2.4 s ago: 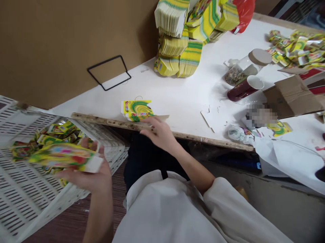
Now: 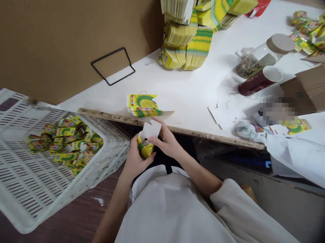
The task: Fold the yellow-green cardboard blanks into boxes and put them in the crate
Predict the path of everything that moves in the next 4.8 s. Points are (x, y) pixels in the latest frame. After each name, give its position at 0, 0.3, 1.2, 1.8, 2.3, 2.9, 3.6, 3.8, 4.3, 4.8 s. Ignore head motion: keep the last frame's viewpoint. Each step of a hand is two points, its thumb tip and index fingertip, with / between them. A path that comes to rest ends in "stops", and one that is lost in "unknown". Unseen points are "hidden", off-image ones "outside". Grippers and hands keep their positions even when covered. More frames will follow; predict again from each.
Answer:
yellow-green cardboard box: (143, 103) (143, 103) (143, 103) (144, 100) (121, 143) (120, 146) (139, 149) (142, 144) stops
left hand: (154, 153)/(142, 134) (153, 154)/(146, 138) (149, 153)/(141, 136) (113, 142)/(114, 139) (115, 142)/(121, 129) (95, 148)/(121, 140) (144, 157)/(137, 132) (153, 152)/(141, 134) (152, 152)/(142, 137) (147, 153)/(142, 136)
right hand: (147, 139)/(148, 119) (145, 144)/(139, 130) (143, 151)/(140, 128) (154, 106)/(154, 103) (138, 149)/(141, 150) (130, 169)/(135, 151) (148, 147)/(141, 153) (146, 142)/(147, 119) (145, 148)/(136, 130) (150, 151)/(146, 146)

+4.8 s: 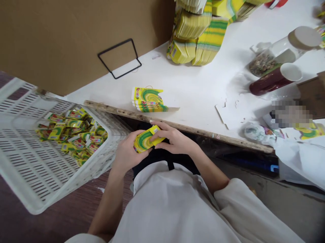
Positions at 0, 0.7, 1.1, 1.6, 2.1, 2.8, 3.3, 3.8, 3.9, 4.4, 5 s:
yellow-green cardboard box: (148, 96) (148, 97) (140, 106) (127, 135) (141, 142) (147, 140) (147, 139) (67, 139) (82, 141) hidden hidden
yellow-green cardboard box: hidden hidden (148, 95) (148, 95) (148, 95) (148, 95) (148, 95) (148, 97) (148, 95) (136, 115) (131, 138)
left hand: (150, 148)/(146, 132) (120, 133)/(121, 129) (125, 140)/(131, 124) (121, 139)/(128, 135) (146, 158)/(141, 128) (155, 148)/(141, 128) (150, 149)/(143, 130) (86, 149)/(106, 134) (110, 138)/(116, 130) (124, 146)/(133, 127) (129, 138)/(127, 138)
right hand: (153, 147)/(149, 142) (159, 102)/(160, 100) (153, 117)/(155, 111) (142, 142)/(141, 136) (152, 142)/(145, 148) (147, 145)/(140, 125) (153, 146)/(149, 140) (159, 106)/(159, 98) (158, 102)/(159, 98) (150, 124)/(152, 118) (143, 141)/(145, 141)

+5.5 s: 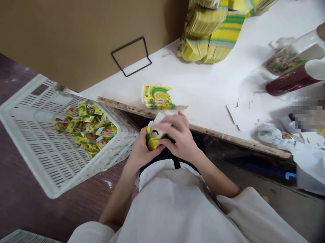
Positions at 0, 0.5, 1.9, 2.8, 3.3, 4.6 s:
yellow-green cardboard box: (155, 134) (159, 136) (102, 123) stops
yellow-green cardboard box: (157, 94) (157, 94) (158, 91) (145, 131) (157, 136) (156, 137)
left hand: (163, 149)/(153, 126) (161, 146)/(155, 128) (137, 131)/(136, 124) (133, 131)/(140, 129) (164, 146)/(152, 128) (159, 144)/(154, 129)
right hand: (160, 136)/(154, 126) (156, 143)/(152, 118) (167, 99)/(168, 97) (161, 130)/(158, 132) (161, 135)/(166, 109) (156, 145)/(152, 126)

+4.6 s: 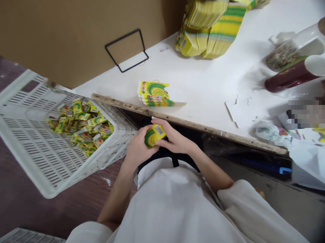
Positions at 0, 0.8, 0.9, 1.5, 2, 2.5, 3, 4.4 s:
yellow-green cardboard box: (154, 90) (154, 88) (147, 95) (143, 130) (151, 134) (155, 134) (151, 134) (94, 130)
yellow-green cardboard box: hidden hidden hidden (155, 91) (155, 91) (155, 91) (155, 91) (134, 129)
left hand: (157, 142)/(152, 127) (121, 132)/(124, 124) (126, 132)/(130, 120) (134, 130)/(136, 129) (159, 149)/(150, 127) (160, 143)/(153, 126) (157, 142)/(149, 129) (133, 127)/(140, 117)
right hand: (154, 143)/(150, 124) (166, 99)/(165, 94) (162, 107)/(163, 101) (149, 135)/(150, 132) (156, 138)/(147, 138) (152, 139)/(147, 115) (158, 139)/(149, 133) (149, 140)/(154, 135)

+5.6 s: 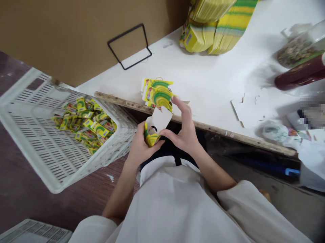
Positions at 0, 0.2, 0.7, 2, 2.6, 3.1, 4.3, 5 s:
yellow-green cardboard box: (155, 130) (161, 133) (152, 133) (102, 132) hidden hidden hidden hidden
yellow-green cardboard box: (159, 97) (159, 97) (159, 97) (159, 100) (133, 126) (134, 135) (143, 130) (156, 129)
left hand: (164, 141)/(152, 121) (167, 141)/(155, 122) (165, 139)/(155, 122) (131, 130)/(134, 124) (115, 129)/(126, 110) (117, 141)/(130, 122) unknown
right hand: (157, 132)/(165, 103) (156, 128)/(147, 119) (155, 137)/(147, 118) (170, 101)/(172, 95) (155, 122)/(154, 115) (147, 140)/(154, 137) (147, 143)/(150, 129) (159, 133)/(157, 112)

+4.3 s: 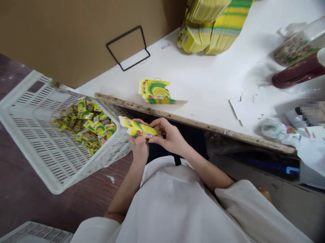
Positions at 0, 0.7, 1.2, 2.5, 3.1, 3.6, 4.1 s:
yellow-green cardboard box: (141, 129) (153, 128) (159, 135) (114, 131) hidden hidden hidden
yellow-green cardboard box: (155, 88) (155, 88) (155, 88) (155, 88) (156, 88) (124, 133) (131, 132)
right hand: (145, 142)/(149, 129) (157, 132)/(155, 111) (160, 127)/(148, 117) (157, 124)/(156, 105) (166, 95)/(167, 92) (138, 151)/(143, 137) (144, 143)/(148, 135)

